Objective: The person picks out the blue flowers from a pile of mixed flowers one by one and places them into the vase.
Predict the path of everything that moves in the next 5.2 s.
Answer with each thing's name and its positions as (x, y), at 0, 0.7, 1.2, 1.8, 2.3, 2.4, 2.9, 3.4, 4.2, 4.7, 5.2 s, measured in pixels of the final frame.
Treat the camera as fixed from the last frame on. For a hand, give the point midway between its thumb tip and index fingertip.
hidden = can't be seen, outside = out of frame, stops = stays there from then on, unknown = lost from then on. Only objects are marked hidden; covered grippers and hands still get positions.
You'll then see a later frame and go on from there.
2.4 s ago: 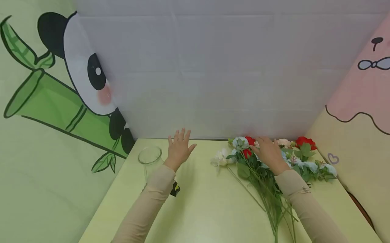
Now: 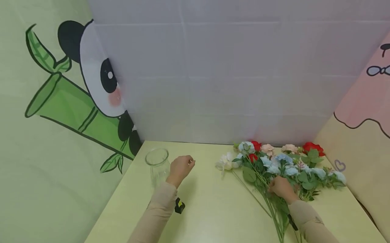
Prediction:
light blue peony stem with two blooms and a bud: (249, 155) (248, 148) (249, 135) (241, 125) (232, 123) (229, 124) (222, 127) (217, 133) (213, 135) (208, 132) (199, 135)
left hand: (189, 161) (191, 166) (197, 165) (207, 160) (208, 147) (207, 146) (206, 145) (208, 150) (208, 149) (205, 145) (184, 152)
right hand: (265, 189) (263, 185) (261, 175) (251, 170) (240, 173) (239, 174) (234, 178) (234, 181) (229, 183) (235, 183) (251, 188)

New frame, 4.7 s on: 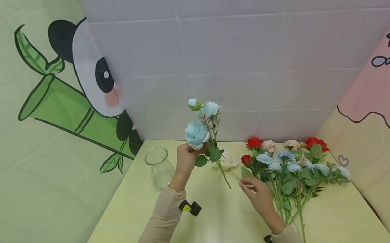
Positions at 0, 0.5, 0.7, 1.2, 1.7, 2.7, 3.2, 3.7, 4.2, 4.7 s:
light blue peony stem with two blooms and a bud: (204, 131) (194, 134) (187, 132) (178, 132) (169, 134) (162, 141) (158, 144) (153, 142) (156, 141) (170, 145)
left hand: (201, 144) (179, 153) (174, 152) (161, 147) (146, 150) (144, 158) (143, 159) (143, 157) (145, 153) (144, 153)
right hand: (234, 182) (251, 187) (258, 190) (263, 195) (263, 196) (267, 198) (267, 199) (265, 201) (268, 201) (269, 200)

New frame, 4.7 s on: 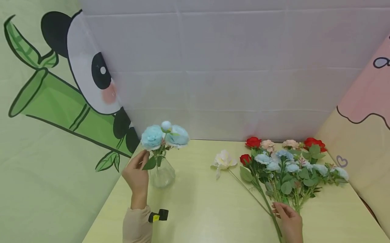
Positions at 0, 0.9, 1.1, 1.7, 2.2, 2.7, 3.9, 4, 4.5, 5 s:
light blue peony stem with two blooms and a bud: (269, 166) (269, 166) (269, 166) (269, 166) (269, 166) (269, 166) (268, 165) (269, 164) (277, 157) (289, 147)
left hand: (142, 152) (162, 170) (169, 174) (174, 177) stops
right hand: (268, 200) (279, 191) (278, 192) (279, 201) (275, 203) (273, 207) (268, 206) (268, 205) (266, 197) (265, 191)

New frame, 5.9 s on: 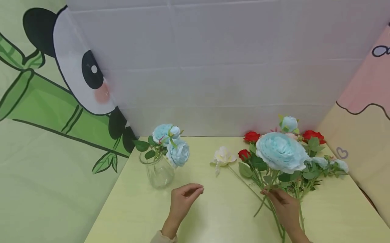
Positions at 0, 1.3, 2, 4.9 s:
light blue peony stem with two blooms and a bud: (281, 155) (234, 174) (215, 183) hidden
left hand: (197, 188) (207, 195) (207, 196) unknown
right hand: (259, 190) (234, 203) (227, 203) (239, 195)

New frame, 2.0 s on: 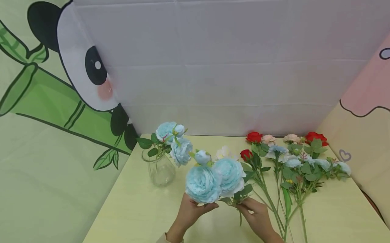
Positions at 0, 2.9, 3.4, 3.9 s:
right hand: (229, 203) (241, 195) (248, 197) (255, 198)

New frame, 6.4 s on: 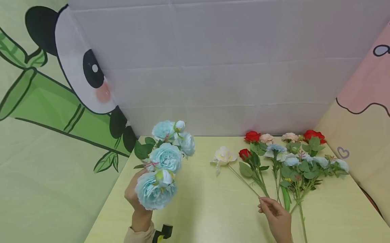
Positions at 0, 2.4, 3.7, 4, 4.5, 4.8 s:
light blue peony stem with two blooms and a bud: (159, 172) hidden (142, 173) stops
right hand: (255, 199) (261, 199) (281, 209) (286, 216) (285, 204) (281, 185)

